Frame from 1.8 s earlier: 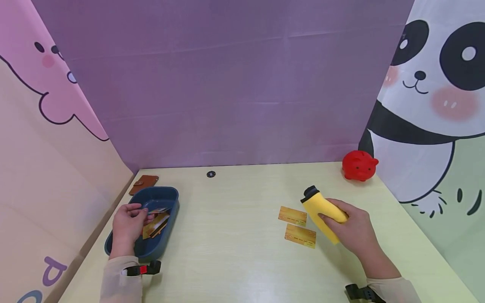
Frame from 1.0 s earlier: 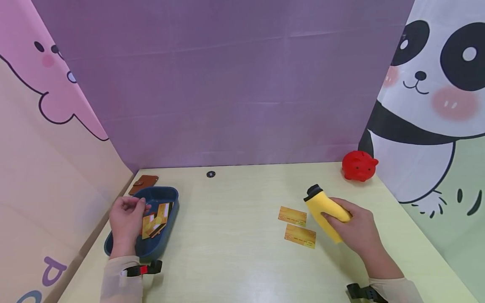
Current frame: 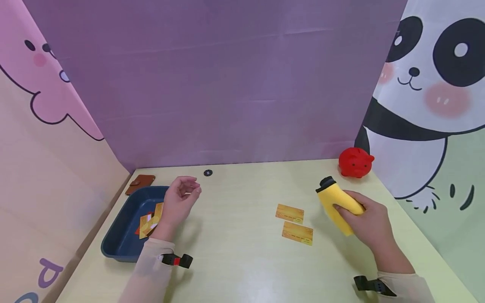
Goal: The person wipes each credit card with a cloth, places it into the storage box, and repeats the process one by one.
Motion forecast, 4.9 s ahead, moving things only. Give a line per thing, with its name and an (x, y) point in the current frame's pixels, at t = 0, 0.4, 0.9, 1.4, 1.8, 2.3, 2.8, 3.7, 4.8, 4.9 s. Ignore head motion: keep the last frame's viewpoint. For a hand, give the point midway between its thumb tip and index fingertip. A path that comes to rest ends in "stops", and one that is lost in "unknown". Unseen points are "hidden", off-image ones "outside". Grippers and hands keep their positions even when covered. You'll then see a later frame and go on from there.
left hand: (209, 183) (228, 186) (256, 194) (270, 201) (280, 204) (288, 207) (293, 209) (296, 211) (290, 210) (289, 210)

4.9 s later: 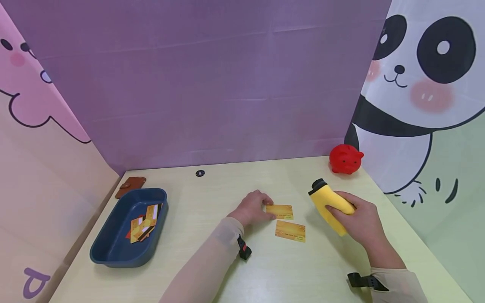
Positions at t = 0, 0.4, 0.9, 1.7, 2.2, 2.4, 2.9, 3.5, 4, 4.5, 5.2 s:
yellow cloth with black trim: (329, 204) (329, 204) (328, 204) (328, 205) (326, 205) (325, 206) (319, 208) (306, 210) (295, 210) (282, 210) (276, 213)
gold credit card: (279, 211) (278, 211) (279, 211) (275, 207) (271, 207) (271, 207) (262, 210) (252, 217) (250, 220) stops
left hand: (282, 209) (282, 211) (280, 209) (278, 203) (274, 201) (272, 202) (262, 204) (250, 212) (248, 216) stops
right hand: (336, 197) (336, 197) (335, 197) (335, 197) (334, 198) (332, 199) (326, 200) (314, 204) (304, 206) (291, 205) (285, 210)

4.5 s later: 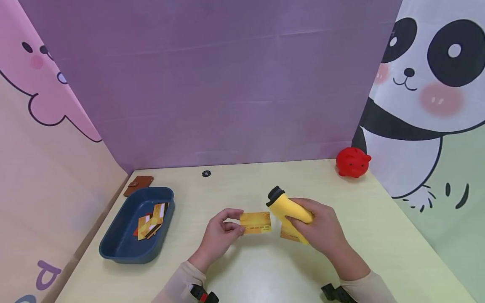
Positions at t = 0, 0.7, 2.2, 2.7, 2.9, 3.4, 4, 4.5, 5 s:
yellow cloth with black trim: (287, 211) (281, 215) (269, 225) (269, 225) (264, 230) (269, 225) (268, 228) (276, 220) (283, 215)
right hand: (296, 207) (290, 211) (277, 222) (277, 223) (272, 227) (277, 222) (276, 224) (285, 216) (292, 210)

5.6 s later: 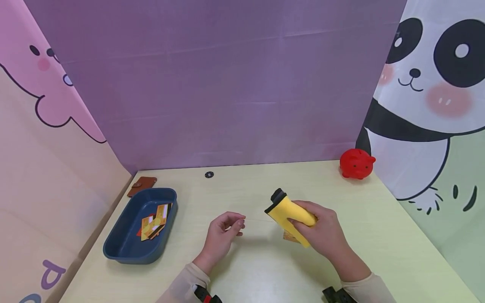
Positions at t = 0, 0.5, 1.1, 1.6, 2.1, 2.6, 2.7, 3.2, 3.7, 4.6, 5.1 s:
yellow cloth with black trim: (289, 215) (289, 215) (283, 219) (275, 226) (275, 226) (271, 233) (274, 228) (268, 234) (272, 231) (270, 233) (281, 222)
left hand: (253, 218) (253, 217) (254, 217) (259, 221) stops
right hand: (298, 210) (297, 211) (292, 215) (283, 223) (283, 224) (278, 228) (282, 225) (275, 230) (279, 226) (278, 227) (290, 217)

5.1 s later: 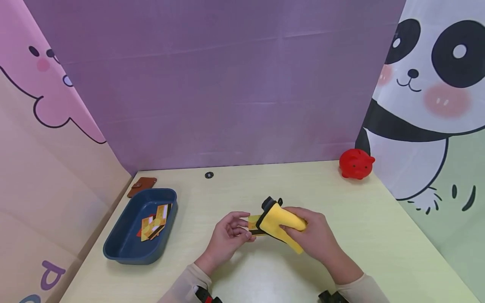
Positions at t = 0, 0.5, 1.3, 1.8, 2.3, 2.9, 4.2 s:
yellow cloth with black trim: (280, 222) (289, 216) (298, 212) (307, 210) (314, 209) (319, 210) (322, 210)
gold credit card: (258, 226) (262, 224) (250, 212) (227, 199) (190, 189) (149, 190) (158, 221)
left hand: (260, 222) (258, 221) (245, 211) (225, 200) (189, 194) (154, 195) (155, 208)
right hand: (290, 217) (297, 211) (308, 206) (316, 203) (323, 202) (327, 201) (330, 201)

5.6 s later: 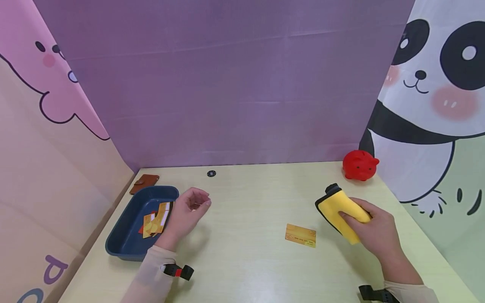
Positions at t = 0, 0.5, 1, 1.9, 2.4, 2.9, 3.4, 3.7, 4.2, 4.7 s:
left hand: (220, 197) (252, 206) (278, 215) (297, 224) (300, 229) (302, 231) (301, 230) stops

